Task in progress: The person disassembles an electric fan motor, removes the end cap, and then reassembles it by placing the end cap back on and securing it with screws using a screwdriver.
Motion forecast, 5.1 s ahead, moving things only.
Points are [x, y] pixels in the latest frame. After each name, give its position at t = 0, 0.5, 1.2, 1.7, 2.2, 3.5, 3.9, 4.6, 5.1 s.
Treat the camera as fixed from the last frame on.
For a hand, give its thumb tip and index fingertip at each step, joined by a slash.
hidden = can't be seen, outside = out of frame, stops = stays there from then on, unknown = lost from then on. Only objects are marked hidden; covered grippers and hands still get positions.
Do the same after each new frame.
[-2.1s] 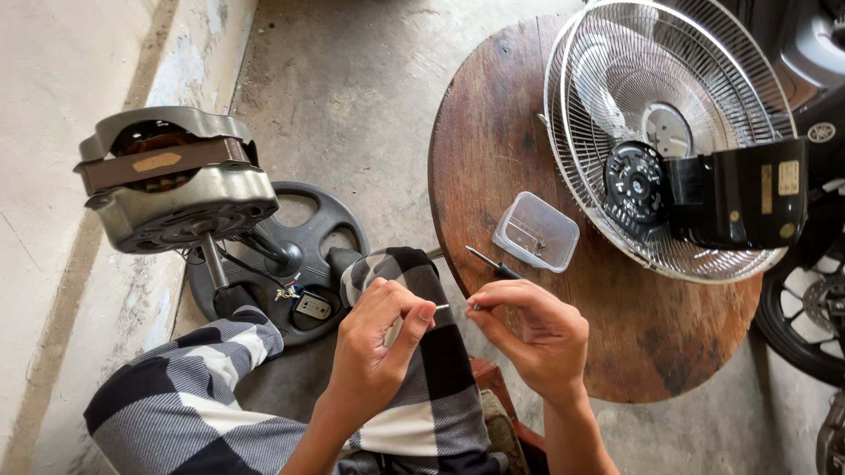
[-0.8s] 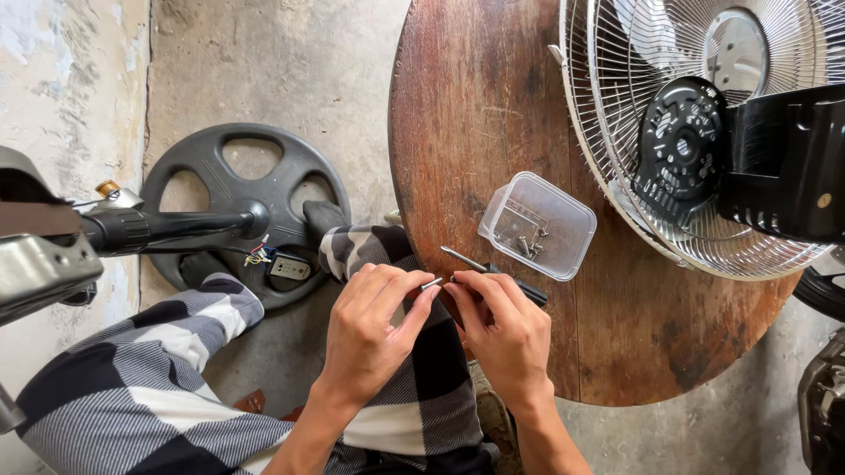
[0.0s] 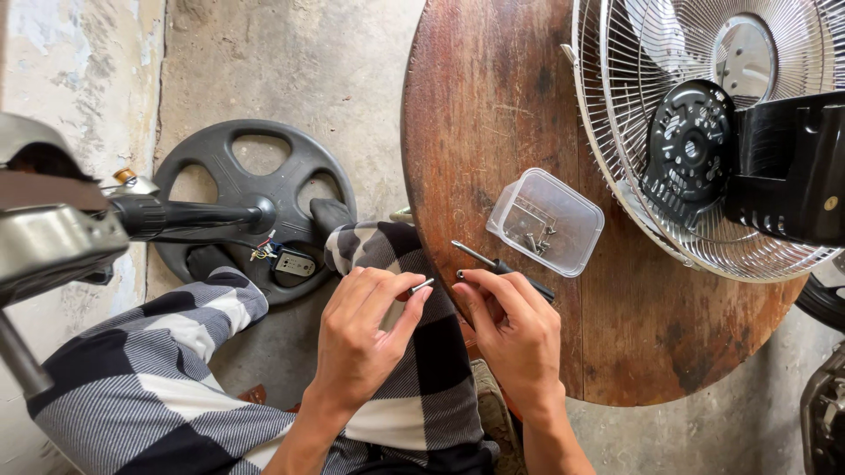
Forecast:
metal fan motor: [50, 211] [50, 211] [50, 211] [45, 195] [39, 195] [4, 206] outside [2, 206] outside
long silver bolt: [421, 285] [324, 338] [109, 364] [42, 376] outside outside outside outside outside
left hand: [424, 293]/[416, 280] [333, 339]/[312, 332] [127, 371]/[81, 370] [72, 381]/[7, 385] outside outside outside outside outside
right hand: [461, 289]/[470, 272] [385, 317]/[388, 297] [196, 329]/[175, 296] [99, 236]/[50, 167] [94, 261]/[53, 198] [77, 333]/[36, 270] [72, 348]/[27, 284] [77, 342]/[29, 283] [65, 348]/[16, 289]

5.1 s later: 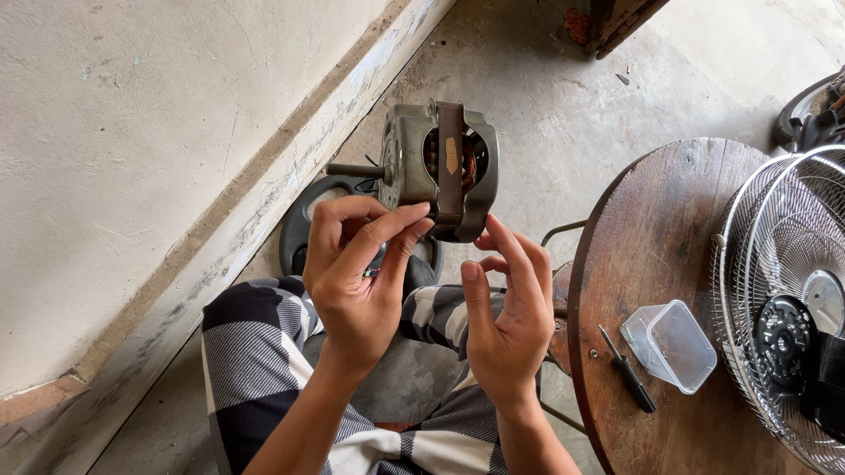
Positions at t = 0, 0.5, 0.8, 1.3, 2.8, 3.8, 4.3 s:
left hand: [428, 226]/[422, 203] [429, 242]/[421, 211] [428, 247]/[420, 219] [425, 260]/[417, 238] [613, 373]/[614, 355] [600, 358]/[609, 341] [604, 362]/[609, 347]
right hand: [465, 264]/[490, 220] [465, 264]/[490, 220] [462, 264]/[490, 219] [464, 276]/[489, 232] [631, 376]/[643, 360] [606, 360]/[620, 343] [609, 362]/[621, 350]

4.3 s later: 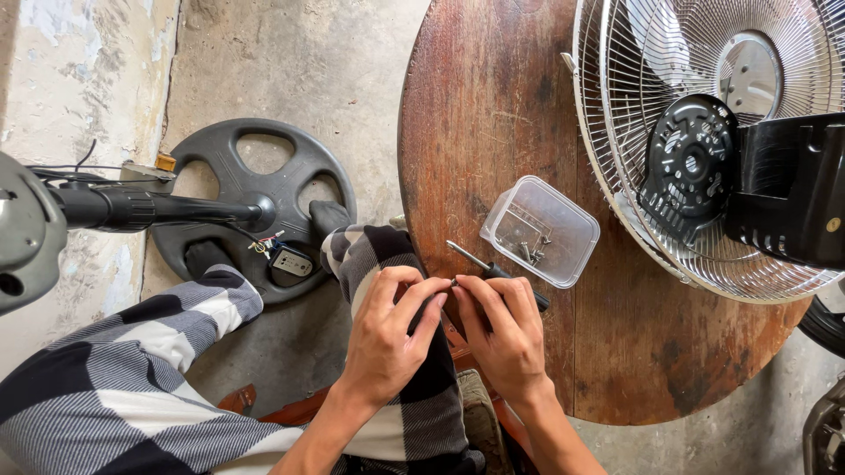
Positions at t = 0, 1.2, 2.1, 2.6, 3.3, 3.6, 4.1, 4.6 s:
small metal nut: [453, 281] [280, 354] [22, 292] outside outside outside outside outside
left hand: [442, 300]/[442, 281] [252, 386]/[258, 363] outside outside outside outside outside outside
right hand: [460, 292]/[464, 275] [276, 363]/[266, 356] [17, 305]/outside outside outside outside outside outside

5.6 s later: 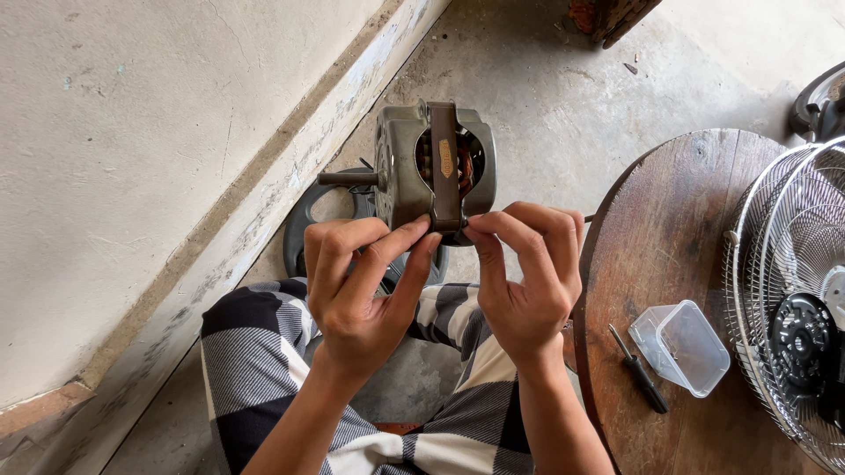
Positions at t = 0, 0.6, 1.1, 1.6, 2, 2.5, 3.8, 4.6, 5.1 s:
left hand: [436, 241]/[421, 223] [434, 242]/[420, 224] [416, 254]/[414, 227] [415, 273]/[415, 226] [410, 277]/[414, 220] [399, 279]/[412, 228] [405, 291]/[416, 238] [411, 293]/[417, 236] [406, 257]/[406, 227]

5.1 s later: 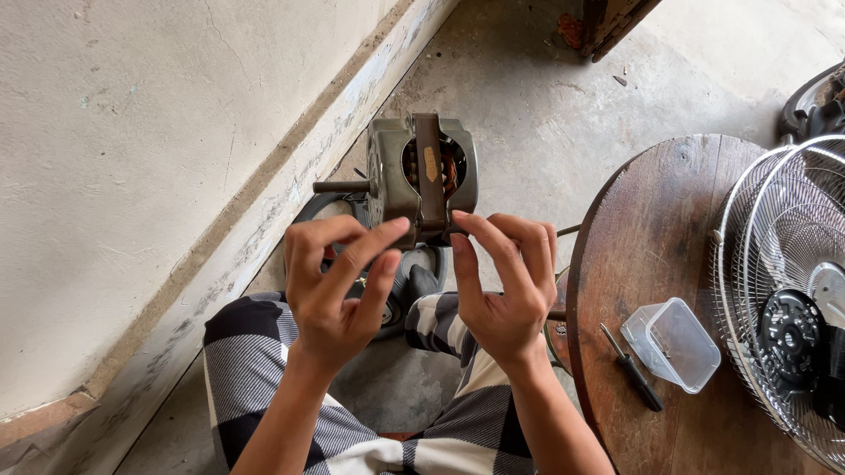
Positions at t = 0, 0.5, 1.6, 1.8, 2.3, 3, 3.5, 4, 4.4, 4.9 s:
left hand: [399, 255]/[399, 227] [415, 232]/[408, 218] [415, 231]/[408, 220] [418, 235]/[412, 220] [422, 249]/[404, 223] [422, 258]/[415, 232] [417, 259]/[411, 235] [414, 258]/[410, 232] [422, 269]/[404, 230] [413, 262]/[410, 233]

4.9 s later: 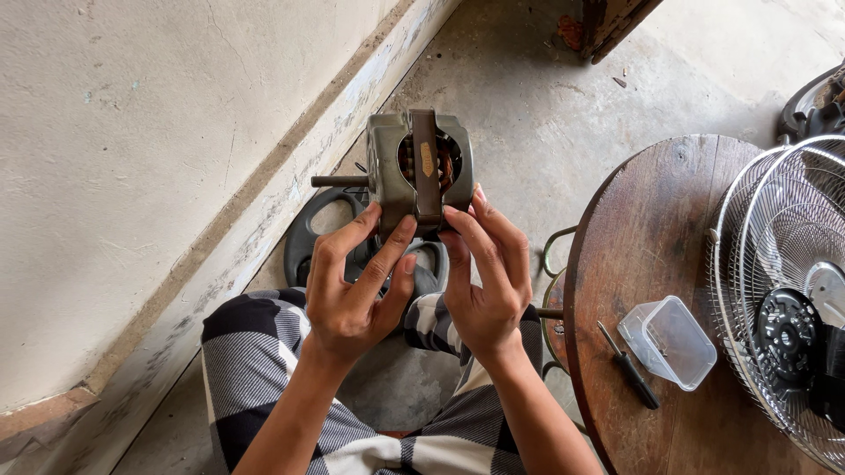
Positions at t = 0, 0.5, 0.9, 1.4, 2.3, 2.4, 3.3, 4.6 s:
metal fan motor: [421, 172] [419, 171] [420, 173] [419, 172] [418, 174] [417, 174] [418, 177] [381, 174]
left hand: [411, 255]/[408, 226] [414, 264]/[400, 218] [414, 263]/[408, 225] [410, 272]/[399, 221] [408, 273]/[406, 228] [408, 271]/[401, 222] [411, 268]/[411, 231] [566, 381]/[571, 345]
right hand: [451, 232]/[452, 211] [448, 233]/[455, 212] [448, 232]/[451, 212] [453, 232]/[457, 211] [451, 231]/[452, 212] [449, 231]/[454, 209] [448, 233]/[450, 215] [607, 365]/[618, 339]

